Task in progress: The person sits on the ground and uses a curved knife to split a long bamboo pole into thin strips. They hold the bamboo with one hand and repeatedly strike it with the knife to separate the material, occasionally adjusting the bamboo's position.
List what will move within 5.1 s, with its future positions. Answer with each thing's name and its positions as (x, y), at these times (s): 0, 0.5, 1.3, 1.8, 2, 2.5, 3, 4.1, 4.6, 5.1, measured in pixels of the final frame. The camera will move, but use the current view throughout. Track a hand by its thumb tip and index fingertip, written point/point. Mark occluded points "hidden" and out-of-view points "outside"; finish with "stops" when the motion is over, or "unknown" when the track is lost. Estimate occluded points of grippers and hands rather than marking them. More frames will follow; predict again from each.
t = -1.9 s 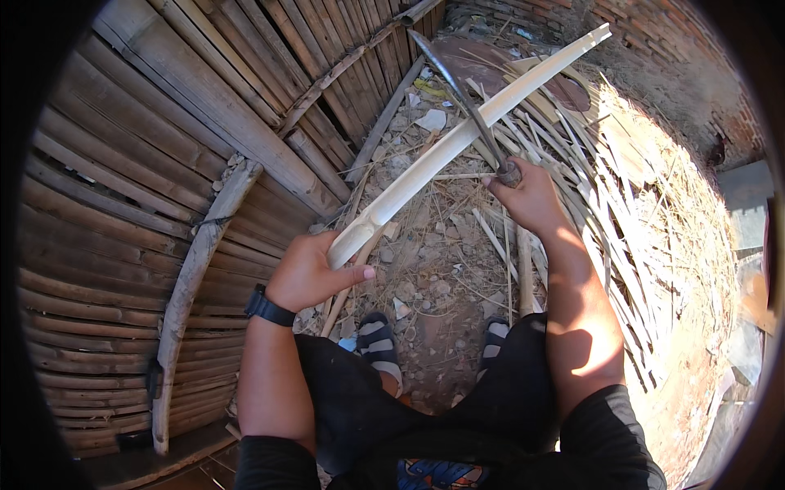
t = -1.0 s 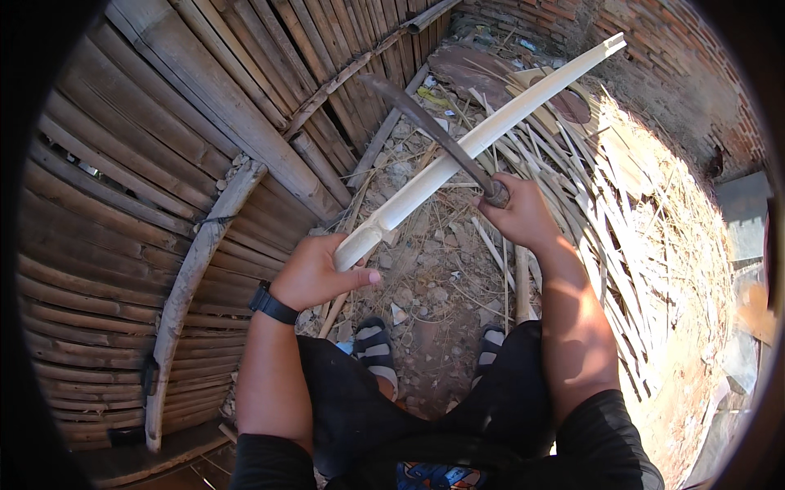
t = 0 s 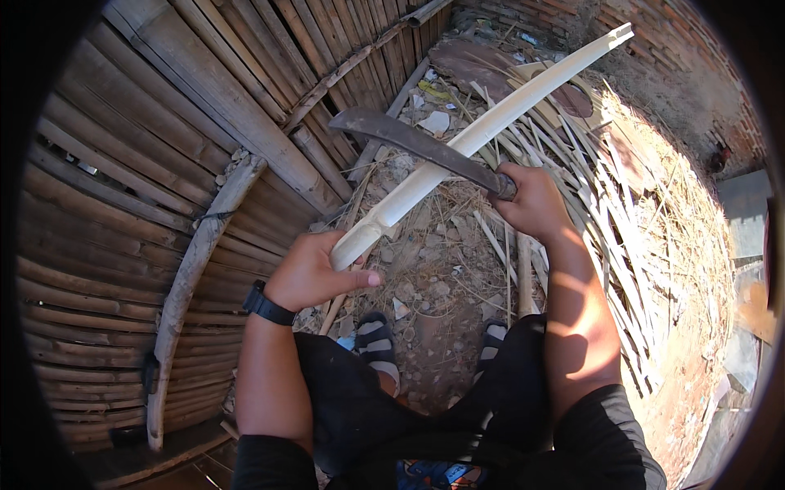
curved steel machete: (429, 148) (498, 108) (457, 128) (520, 99) (390, 181) (404, 170) (497, 131) (415, 155) (404, 174) (422, 157)
right hand: (491, 189)/(503, 182) (501, 181)/(511, 173) (497, 190)/(503, 179) (503, 178)/(513, 170) (470, 204)/(477, 188) (476, 204)/(486, 192) (492, 192)/(508, 193) (479, 198)/(494, 190) stops

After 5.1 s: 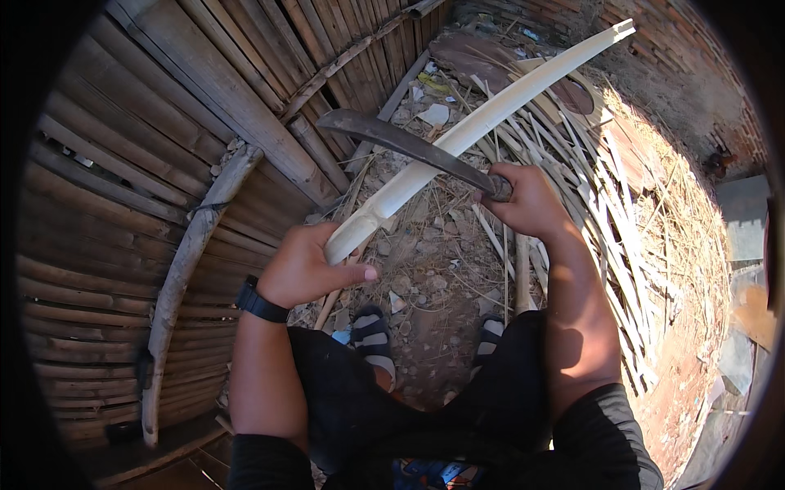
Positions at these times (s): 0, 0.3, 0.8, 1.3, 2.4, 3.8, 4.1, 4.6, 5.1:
long pale split bamboo slat: (464, 135) (463, 128) (462, 135) (411, 164) (369, 262) (375, 261) (380, 263) (387, 239) (348, 243)
curved steel machete: (421, 148) (430, 132) (401, 158) (388, 160) (344, 286) (352, 262) (407, 207) (367, 235) (372, 187)
left hand: (376, 277)/(353, 246) (373, 274)/(352, 247) (371, 280)/(354, 252) (291, 379)/(266, 330) (321, 459)/(304, 455) (316, 449)/(300, 450) stops
right hand: (482, 194)/(490, 184) (483, 191)/(492, 180) (475, 193)/(481, 181) (460, 217)/(472, 200) (425, 304)/(420, 274) (436, 288)/(424, 264) (466, 249)/(462, 231) (456, 269)/(450, 240) (446, 242)/(441, 220)

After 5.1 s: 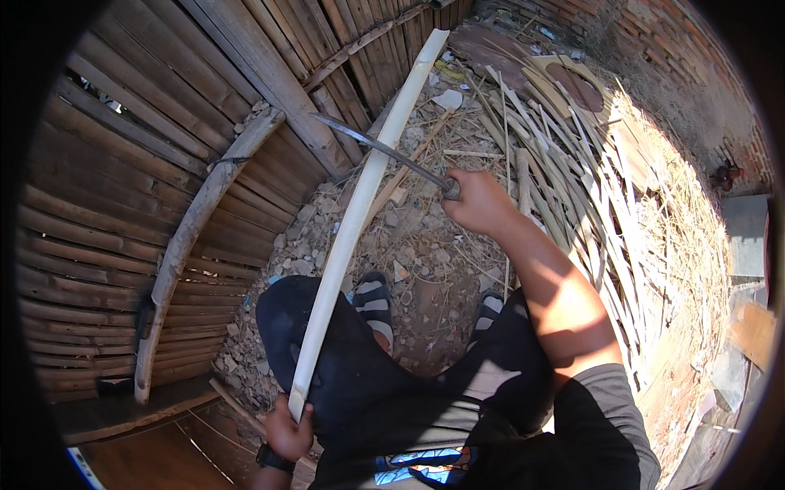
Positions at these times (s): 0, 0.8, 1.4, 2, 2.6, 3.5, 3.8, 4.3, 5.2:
long pale split bamboo slat: (361, 205) (368, 210) (371, 214) (374, 216) (369, 218) (384, 238) (395, 226) stops
curved steel machete: (389, 151) (356, 259) (369, 226) (391, 203) (381, 225) (520, 145) (530, 126) (461, 132) (475, 113)
left hand: (312, 404)/(295, 404) (306, 405)/(291, 400) (294, 406)/(284, 402) (281, 410)/(272, 403) (275, 413)/(264, 405) (260, 418)/(253, 407) (273, 413)/(267, 403) (282, 424)/(274, 410) (277, 420)/(270, 405)
right hand: (453, 206)/(450, 187) (441, 231)/(431, 212) (452, 220)/(446, 204) (469, 201)/(467, 184) (466, 199)/(461, 186) (525, 185)/(532, 175) (528, 175)/(541, 165) (511, 172)/(512, 158) (508, 169)/(509, 155)

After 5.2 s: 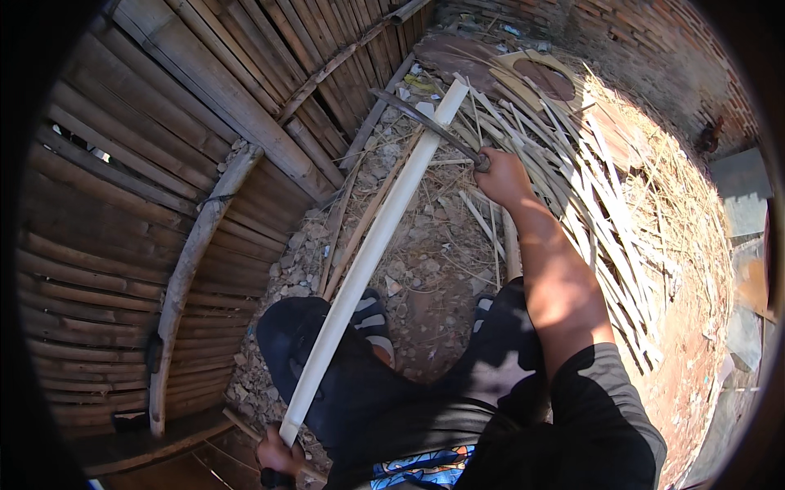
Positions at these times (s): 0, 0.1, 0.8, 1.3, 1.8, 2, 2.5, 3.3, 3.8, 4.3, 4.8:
long pale split bamboo slat: (374, 247) (371, 249) (380, 250) (373, 248) (372, 244) (374, 240) (378, 244) (371, 243) (363, 234) (356, 233) (321, 148)
curved steel machete: (433, 125) (429, 126) (472, 113) (436, 123) (443, 116) (416, 155) (378, 222) (348, 300) (340, 301) (355, 202) (371, 142)
left hand: (289, 443)/(280, 429) (289, 444)/(280, 430) (286, 438)/(275, 423) (287, 442)/(277, 428) (291, 442)/(279, 423) (292, 443)/(281, 425) (296, 444)/(283, 428) (297, 440)/(286, 422) (298, 440)/(290, 424) (300, 440)/(290, 427) (255, 326)/(245, 304)
right hand: (474, 173)/(472, 159) (474, 175)/(471, 159) (491, 167)/(492, 154) (474, 179)/(471, 163) (474, 184)/(472, 166) (477, 181)/(471, 164) (472, 221)/(458, 198) (428, 241)/(416, 227) (426, 257)/(414, 245) (439, 225)/(427, 204) (452, 181)/(455, 166)

